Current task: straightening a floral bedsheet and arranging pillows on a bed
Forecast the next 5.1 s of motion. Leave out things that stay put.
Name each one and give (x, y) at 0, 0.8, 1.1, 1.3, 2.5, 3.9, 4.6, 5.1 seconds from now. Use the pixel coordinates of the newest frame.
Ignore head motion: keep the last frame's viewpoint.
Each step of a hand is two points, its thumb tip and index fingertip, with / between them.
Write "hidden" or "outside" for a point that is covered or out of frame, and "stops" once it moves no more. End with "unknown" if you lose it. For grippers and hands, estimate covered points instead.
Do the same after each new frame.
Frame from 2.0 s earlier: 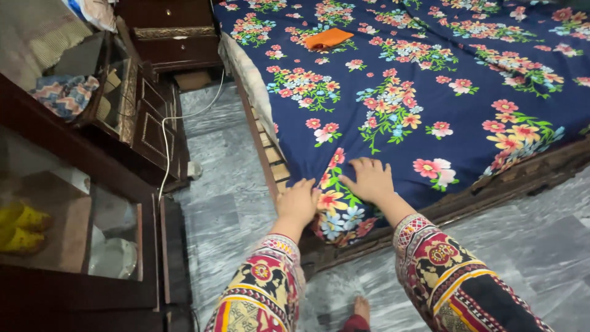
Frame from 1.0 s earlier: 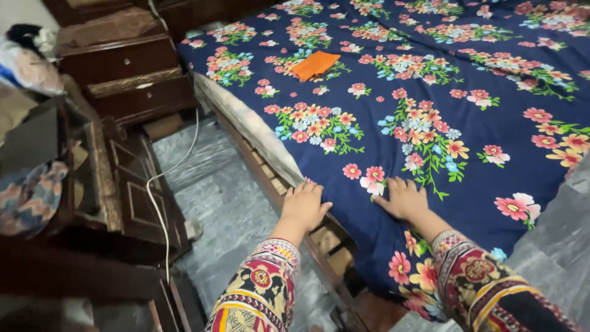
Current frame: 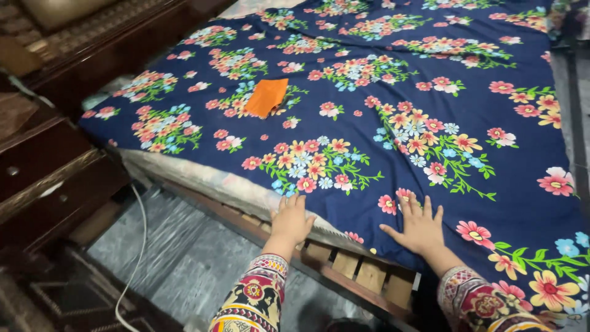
navy floral bedsheet: (369, 115) (340, 103) (324, 103) (306, 109) stops
orange cloth: (266, 97) (266, 97) (266, 97) (266, 97) (257, 120) (168, 176) outside outside
thin grey comb: hidden hidden hidden hidden hidden (169, 158) (10, 293) outside
left hand: (315, 217)/(302, 195) (286, 180)/(278, 159) (270, 171)/(263, 153) (261, 169)/(255, 153) (260, 151)/(258, 125) (168, 184)/(171, 181) outside outside
right hand: (382, 228)/(403, 193) (326, 193)/(340, 173) (300, 182)/(311, 162) (290, 179)/(299, 160) (274, 152)/(277, 145) (193, 176)/(194, 174) (52, 289)/(57, 291) outside

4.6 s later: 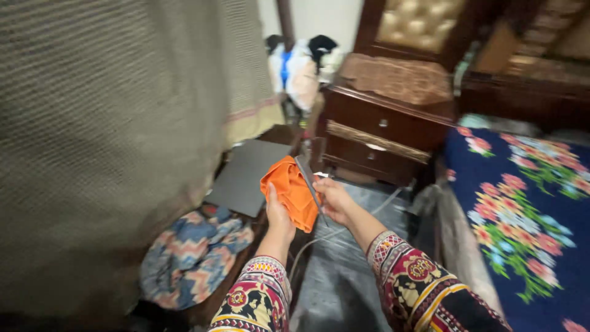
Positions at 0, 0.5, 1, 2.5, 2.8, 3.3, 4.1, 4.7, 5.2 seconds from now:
navy floral bedsheet: (530, 217) (530, 217) (530, 217) (530, 217) (530, 217) (530, 217) (530, 217) (530, 217) outside
orange cloth: (291, 191) (204, 188) (181, 197) (204, 180) (184, 181) (184, 181) hidden hidden hidden
thin grey comb: (310, 186) (224, 174) (195, 175) (220, 173) (209, 178) (209, 178) hidden hidden hidden
left hand: (270, 183)/(280, 174) (191, 202)/(185, 205) (182, 226)/(172, 214) (191, 212)/(183, 200) (195, 202)/(189, 188) (255, 170)/(255, 159) (380, 176)/(388, 160) (421, 197)/(438, 181) (438, 216)/(471, 198)
right hand: (314, 185)/(314, 188) (234, 175)/(234, 177) (205, 182)/(209, 183) (226, 197)/(224, 183) (230, 197)/(228, 182) (283, 179)/(291, 168) (404, 194)/(429, 188) (399, 259)/(423, 240) (474, 233)/(475, 236)

